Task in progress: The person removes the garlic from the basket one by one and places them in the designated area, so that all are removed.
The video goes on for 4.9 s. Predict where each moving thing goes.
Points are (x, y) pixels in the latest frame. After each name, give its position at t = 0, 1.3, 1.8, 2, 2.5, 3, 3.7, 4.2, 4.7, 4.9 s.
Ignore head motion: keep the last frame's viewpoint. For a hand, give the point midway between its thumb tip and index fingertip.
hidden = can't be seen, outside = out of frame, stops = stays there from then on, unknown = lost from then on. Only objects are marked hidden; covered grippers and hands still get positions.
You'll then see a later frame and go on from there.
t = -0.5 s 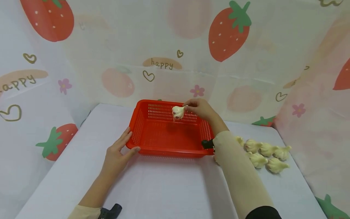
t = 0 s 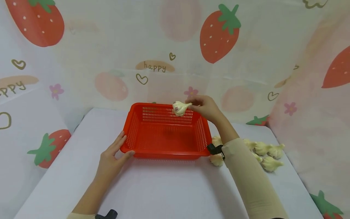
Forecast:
white garlic bulb: (180, 108) (230, 123) (261, 130) (271, 134) (288, 145) (294, 154) (292, 162) (288, 165) (287, 168) (286, 168)
right hand: (184, 105) (233, 121) (263, 130) (273, 133) (288, 144) (292, 153) (289, 159) (285, 161) stops

